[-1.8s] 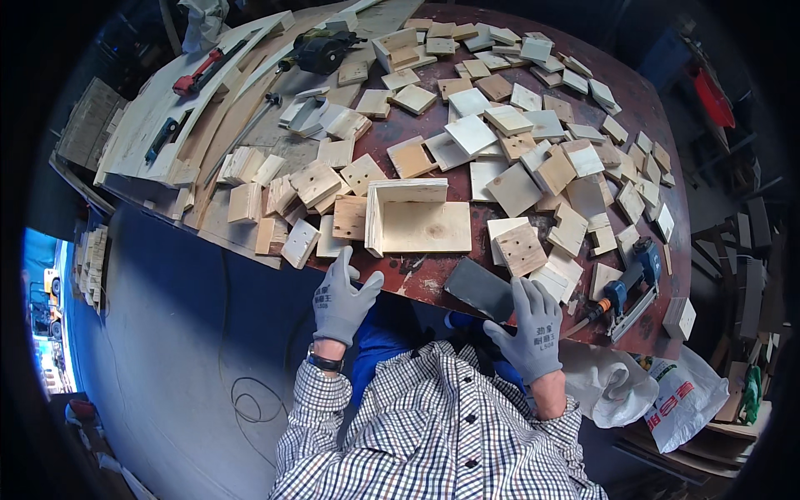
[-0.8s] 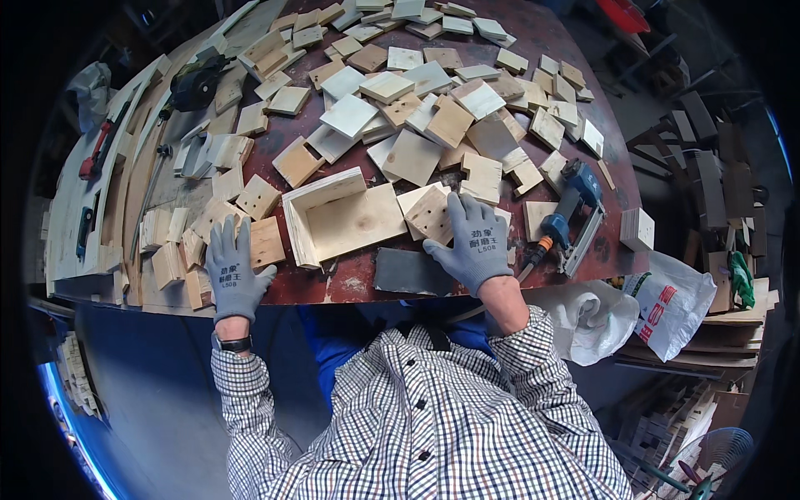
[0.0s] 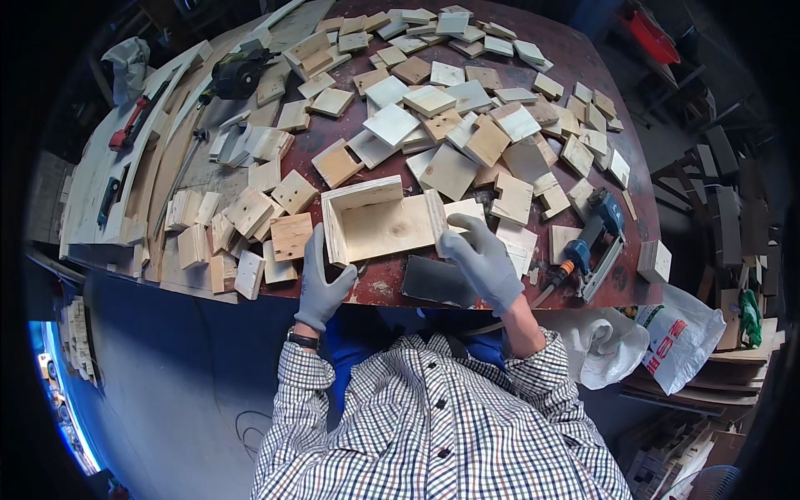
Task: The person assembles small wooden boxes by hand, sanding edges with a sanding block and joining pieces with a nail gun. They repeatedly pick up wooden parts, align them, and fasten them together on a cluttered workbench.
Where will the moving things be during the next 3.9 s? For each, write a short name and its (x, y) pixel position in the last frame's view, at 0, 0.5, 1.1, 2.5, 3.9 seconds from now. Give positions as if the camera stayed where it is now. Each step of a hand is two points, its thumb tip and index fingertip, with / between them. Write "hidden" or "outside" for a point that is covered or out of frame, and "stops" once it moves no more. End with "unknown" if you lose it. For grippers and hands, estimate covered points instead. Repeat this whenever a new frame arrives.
tan wood block with many holes: (436, 220) (372, 231) (359, 229) hidden hidden
pale notched wood block: (512, 199) (512, 199) (512, 199) (364, 229) (362, 225)
left hand: (351, 268)/(320, 227) (376, 267)/(336, 228) (365, 257)/(328, 236) (375, 255)/(338, 227) (367, 254)/(331, 231)
right hand: (451, 234)/(452, 226) (404, 239)/(405, 219) (427, 239)/(424, 220) (375, 253)/(379, 210) (387, 254)/(391, 217)

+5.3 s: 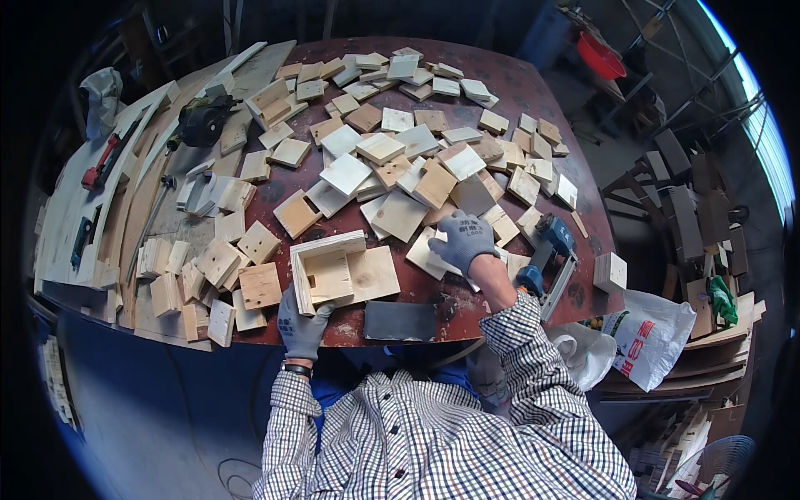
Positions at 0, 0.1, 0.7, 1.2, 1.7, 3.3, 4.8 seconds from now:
cream square wood block: (380, 147) (380, 147) (380, 147) (377, 135) (335, 277) (327, 276) (327, 276)
pinkish brown plywood square: (472, 195) hidden hidden hidden hidden hidden (492, 181)
right hand: (436, 237)/(446, 223) (441, 209)/(453, 190) (454, 175)/(466, 155) (377, 148)/(396, 124) (328, 310)/(359, 268) (410, 233)/(420, 215) (500, 202)/(490, 175)

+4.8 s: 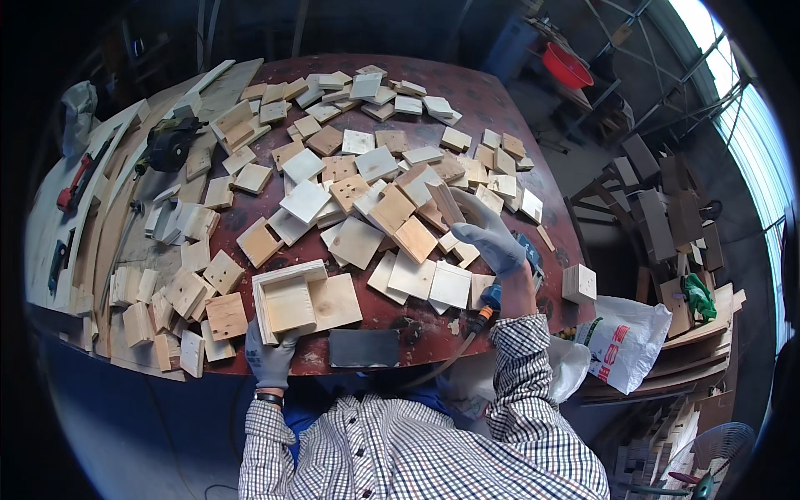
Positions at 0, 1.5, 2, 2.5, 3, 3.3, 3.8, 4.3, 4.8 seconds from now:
pinkish brown plywood square: (445, 204) hidden hidden hidden (439, 183) (403, 239) (284, 305) (284, 304) (280, 298)
right hand: (456, 224)/(446, 194) (416, 213)/(425, 183) (440, 232)/(447, 197) (432, 235)/(441, 197) (441, 208)/(440, 184) (467, 233)/(395, 218) (285, 335)/(308, 285) (298, 328)/(304, 276) (310, 310)/(313, 281)

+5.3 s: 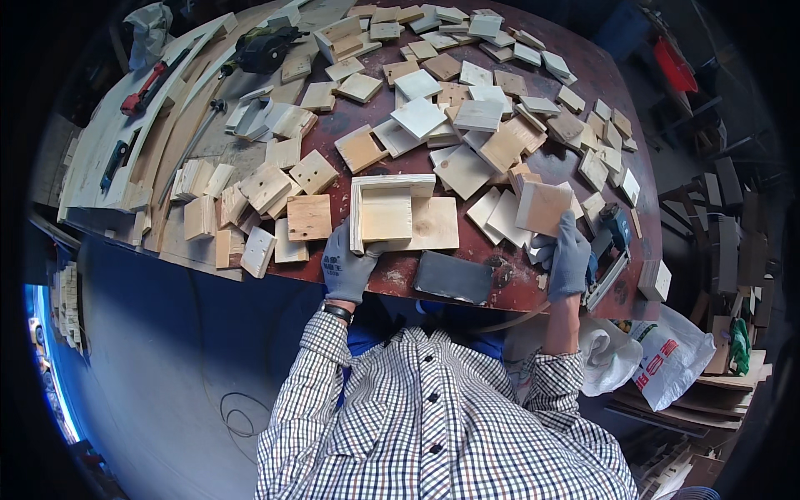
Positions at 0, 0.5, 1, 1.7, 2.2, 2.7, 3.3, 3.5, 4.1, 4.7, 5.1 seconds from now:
pinkish brown plywood square: (544, 207) (533, 229) (528, 219) (520, 201) stops
pale wood block with drilled holes: (312, 172) (312, 172) (312, 172) (327, 162) (422, 175) (384, 213) (386, 212) (384, 198) (326, 182) (331, 179) (331, 179)
thick plywood block with holes: (266, 186) (266, 186) (266, 186) (266, 186) (266, 186) (266, 186) (266, 186) (266, 186) (266, 186) (281, 178) (333, 122)
left hand: (390, 245)/(359, 219) (392, 245)/(360, 218) (397, 247)/(363, 217) (399, 252)/(366, 220) (391, 246)/(361, 218) (385, 244)/(360, 220) (391, 248)/(360, 217) (396, 249)/(365, 219) (403, 252)/(369, 222) (399, 251)/(370, 223) (405, 255)/(369, 224)
right hand: (566, 215)/(545, 229) (542, 238)/(536, 246) (478, 160)/(487, 134) (344, 170)/(334, 148) (437, 193)/(433, 159) (382, 264)/(389, 209) (401, 242)/(397, 202) (414, 216)/(411, 185) (354, 188)/(341, 178) (305, 188)/(277, 159) (349, 154)/(330, 104)

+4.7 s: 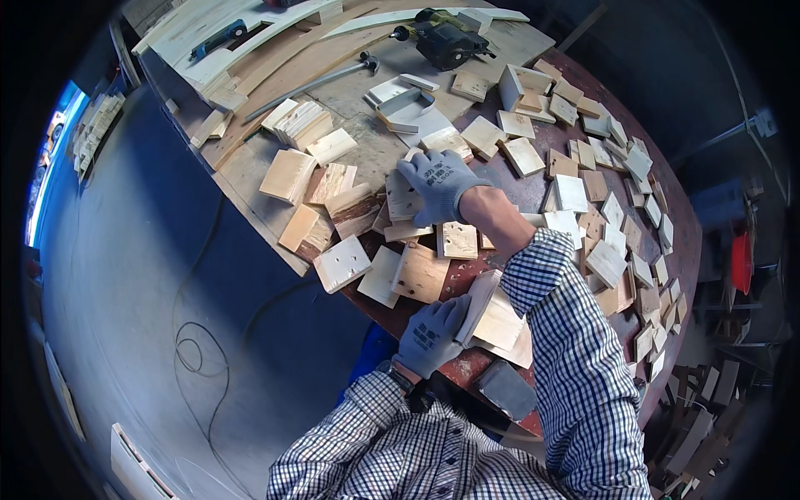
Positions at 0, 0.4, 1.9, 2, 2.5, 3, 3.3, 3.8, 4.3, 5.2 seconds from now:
thick plywood block with holes: (405, 195) (536, 222) (468, 224) stops
light plywood block with cut corner: (409, 230) (409, 230) (414, 177) (438, 147) (446, 209) stops
reddish brown square block: (595, 186) (595, 186) (595, 186) (595, 186) (595, 186) (595, 186) (588, 180) (641, 175) (667, 227) (504, 320)
left hand: (472, 334)/(464, 296) (476, 341)/(462, 296) (471, 333)/(467, 293) (474, 334)/(464, 292) (471, 336)/(457, 293) (466, 343)/(450, 300) (458, 350)/(442, 307) (459, 347)/(442, 304) (465, 341)/(446, 297) (462, 326)/(451, 284)
right hand: (421, 220)/(408, 170) (538, 273)/(525, 181) (421, 176)/(431, 175) (439, 165)/(446, 163) (453, 236)/(451, 211) (607, 211)/(609, 200) (578, 199)/(594, 183) (655, 193)/(631, 167) (663, 250)/(649, 214) (485, 347)/(515, 311)

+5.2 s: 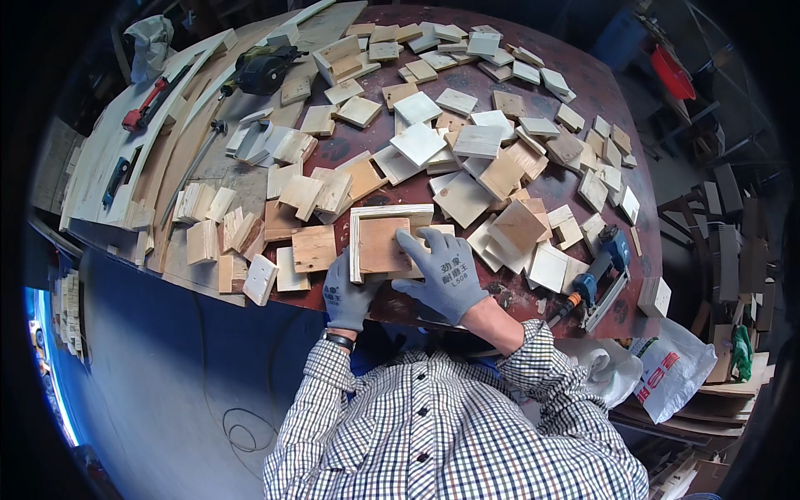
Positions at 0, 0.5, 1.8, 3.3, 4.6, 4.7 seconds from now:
left hand: (386, 275)/(356, 247) (383, 269)/(354, 248) (375, 273)/(346, 254) (396, 296)/(362, 269) unknown
right hand: (404, 279)/(403, 233) (395, 269)/(398, 226) (425, 245)/(440, 217) (443, 75)/(447, 57) (418, 42)/(424, 37) (418, 50)/(423, 43)

